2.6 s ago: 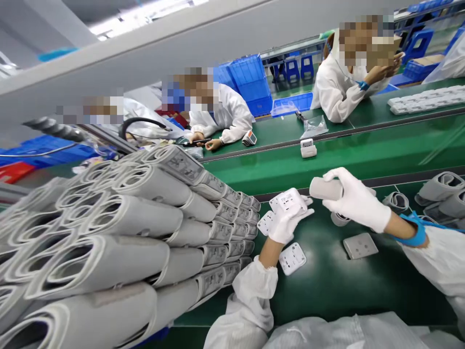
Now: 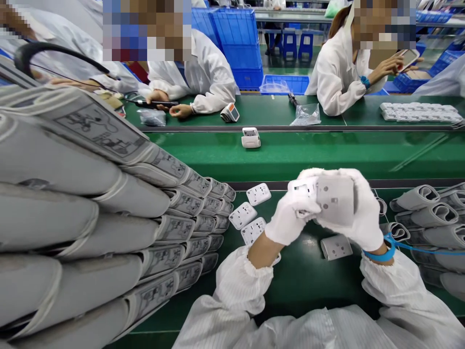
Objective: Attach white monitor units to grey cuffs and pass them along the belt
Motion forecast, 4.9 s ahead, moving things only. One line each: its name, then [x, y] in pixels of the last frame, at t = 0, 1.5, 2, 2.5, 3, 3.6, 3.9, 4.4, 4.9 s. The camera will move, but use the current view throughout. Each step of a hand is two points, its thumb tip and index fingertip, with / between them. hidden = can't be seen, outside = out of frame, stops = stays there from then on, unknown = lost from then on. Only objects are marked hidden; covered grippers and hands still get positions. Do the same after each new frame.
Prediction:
white monitor unit: hidden [367, 225] [360, 217] [367, 221] [363, 217] [355, 213] [327, 186] [306, 126] [314, 127]
grey wrist cuff: [336, 200] [380, 233] [371, 243] [358, 249] [354, 243] [344, 240] [327, 209] [307, 137] [315, 137]
right hand: [316, 215]/[333, 176] [352, 222]/[367, 187] [364, 236]/[354, 209] [356, 230]/[345, 226] [340, 234]/[338, 222] [336, 230]/[336, 233] [338, 202]/[326, 193] [304, 132]/[310, 135] [334, 207]/[319, 194]

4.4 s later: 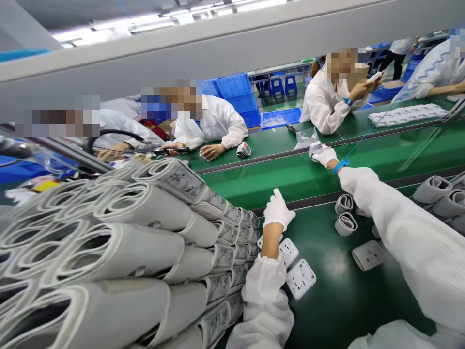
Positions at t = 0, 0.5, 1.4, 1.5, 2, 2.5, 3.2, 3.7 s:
white monitor unit: [315, 147] [248, 167] stops
grey wrist cuff: [318, 155] [251, 173] stops
white monitor unit: [279, 211] [277, 208] [340, 181] [340, 181] [332, 190] [334, 190] [336, 191] [342, 195]
grey wrist cuff: [344, 204] [345, 208] [360, 171] [358, 175] [367, 170] [354, 182] [360, 185] hidden
left hand: [293, 210]/[280, 190] [294, 207]/[287, 203] [358, 185]/[328, 159] [358, 186]/[330, 160] [320, 170]/[318, 163] unknown
right hand: [309, 151]/[315, 153] [355, 213]/[336, 203] [368, 180]/[359, 163] [359, 189]/[357, 168] [367, 187]/[364, 147] [347, 201]/[346, 160] [356, 199]/[349, 168] unknown

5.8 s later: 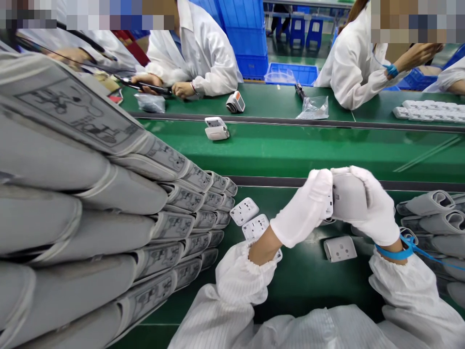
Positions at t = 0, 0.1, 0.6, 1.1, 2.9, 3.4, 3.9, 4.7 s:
white monitor unit: [328, 199] [328, 201] [353, 189] [379, 197] [301, 173] [285, 130] [307, 123] [307, 123]
grey wrist cuff: [349, 197] [349, 198] [368, 192] [389, 203] [306, 195] [290, 140] [309, 132] [309, 132]
white monitor unit: [244, 210] [244, 210] [244, 210] [244, 210] [244, 210] [244, 210] [249, 212] [312, 162]
grey wrist cuff: [325, 215] [325, 215] [325, 215] [325, 215] [325, 215] [325, 215] [325, 215] [330, 162]
left hand: [343, 164]/[328, 194] [348, 169]/[330, 195] [363, 224]/[335, 149] [352, 222]/[335, 153] [312, 180]/[306, 179] [282, 182]/[280, 156] [254, 213]/[251, 197] [327, 164]/[312, 142]
right hand: [329, 212]/[346, 169] [330, 212]/[344, 169] [345, 199]/[354, 164] [349, 207]/[360, 168] [316, 184]/[320, 159] [292, 139]/[297, 132] unknown

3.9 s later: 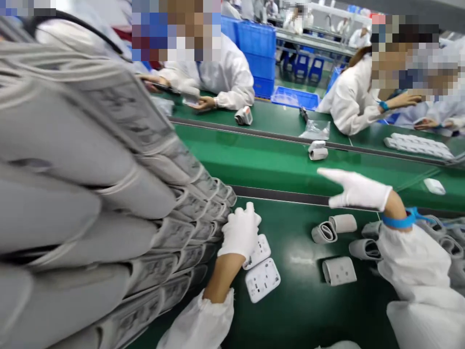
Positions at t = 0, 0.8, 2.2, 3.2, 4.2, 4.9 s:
white monitor unit: [247, 225] [324, 179] [329, 194] [324, 199] [336, 186] [340, 180]
grey wrist cuff: [324, 233] [338, 181] [349, 195] [337, 198] [346, 203] [344, 205]
left hand: [253, 227]/[250, 209] [336, 182]/[322, 161] [342, 208]/[330, 175] [326, 176]/[322, 196] [329, 204]/[331, 173] [341, 194]/[332, 178]

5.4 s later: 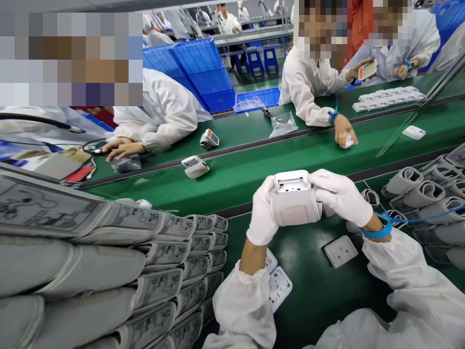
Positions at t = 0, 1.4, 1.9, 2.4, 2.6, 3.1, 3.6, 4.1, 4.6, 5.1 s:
white monitor unit: [292, 182] hidden [282, 153] stops
grey wrist cuff: [296, 207] hidden [286, 161] stops
white monitor unit: [270, 261] [270, 261] [264, 249] [272, 247] [273, 248] [270, 247] [288, 227] [298, 216] [306, 219] [303, 218]
grey wrist cuff: [340, 251] [340, 251] [319, 239] [296, 226] [295, 237] [293, 230] [316, 219] [314, 215] [323, 214] [320, 218]
left hand: [287, 179]/[289, 182] [255, 272]/[260, 239] [266, 260]/[259, 238] [279, 261]/[267, 248] [277, 263]/[268, 250] [274, 263]/[266, 248] [301, 234]/[289, 216] [296, 209]/[293, 195] [299, 203]/[306, 200] [299, 208]/[309, 206]

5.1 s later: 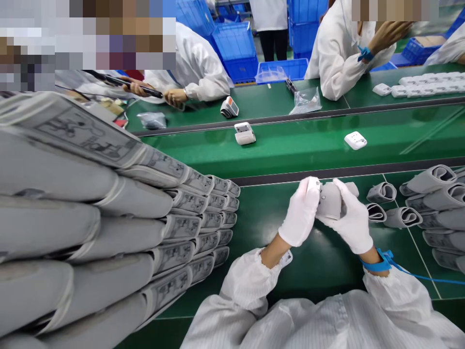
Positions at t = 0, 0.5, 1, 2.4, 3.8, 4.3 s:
white monitor unit: [315, 196] [320, 198] [321, 197] [316, 201] [306, 161] hidden
grey wrist cuff: [330, 201] [334, 205] [334, 204] [316, 226] [312, 179] hidden
white monitor unit: [355, 141] [355, 141] [355, 141] [355, 141] [355, 141] [268, 147]
left hand: [315, 184]/[322, 186] [305, 190]/[324, 185] [337, 221]/[321, 174] [324, 218]/[318, 201] [307, 168]/[305, 168] [285, 154]/[277, 144]
right hand: [317, 212]/[332, 179] [320, 213]/[339, 183] [324, 212]/[333, 183] [330, 211]/[318, 188] [325, 167]/[315, 162] unknown

